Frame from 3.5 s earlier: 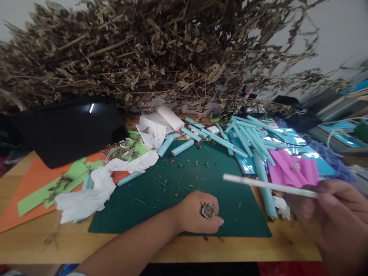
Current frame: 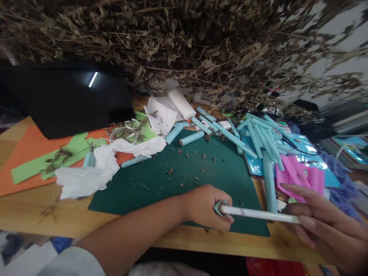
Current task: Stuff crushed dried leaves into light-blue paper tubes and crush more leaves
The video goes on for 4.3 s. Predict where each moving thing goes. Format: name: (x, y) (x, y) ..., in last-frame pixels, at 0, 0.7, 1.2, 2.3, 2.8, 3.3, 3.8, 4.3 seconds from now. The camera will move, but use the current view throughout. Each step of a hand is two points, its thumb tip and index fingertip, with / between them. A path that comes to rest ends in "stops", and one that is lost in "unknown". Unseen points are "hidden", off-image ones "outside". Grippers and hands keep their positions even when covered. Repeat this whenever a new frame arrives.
thin white pen: hidden hidden hidden (262, 215) (263, 220) (263, 219) (258, 220) (266, 223)

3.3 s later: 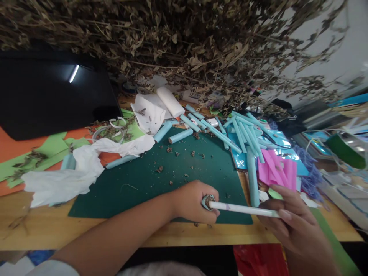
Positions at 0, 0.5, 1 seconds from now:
right hand: (291, 209)/(279, 190) (281, 209)/(271, 186) (283, 212)/(272, 185)

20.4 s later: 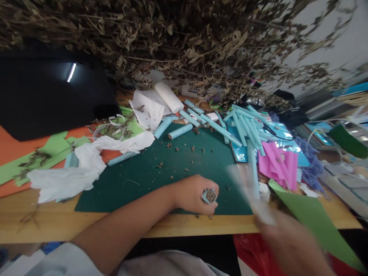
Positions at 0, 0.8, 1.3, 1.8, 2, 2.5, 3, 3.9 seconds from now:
thin white pen: hidden (208, 195) (201, 189) (201, 192) (200, 191) (202, 193) (202, 197) (200, 186)
left hand: (213, 207)/(208, 204) (212, 207)/(209, 204) (224, 224)/(209, 204) (209, 191)/(209, 206) (215, 191)/(209, 205) (219, 194)/(207, 206) (217, 198)/(208, 208) (220, 190)/(208, 204)

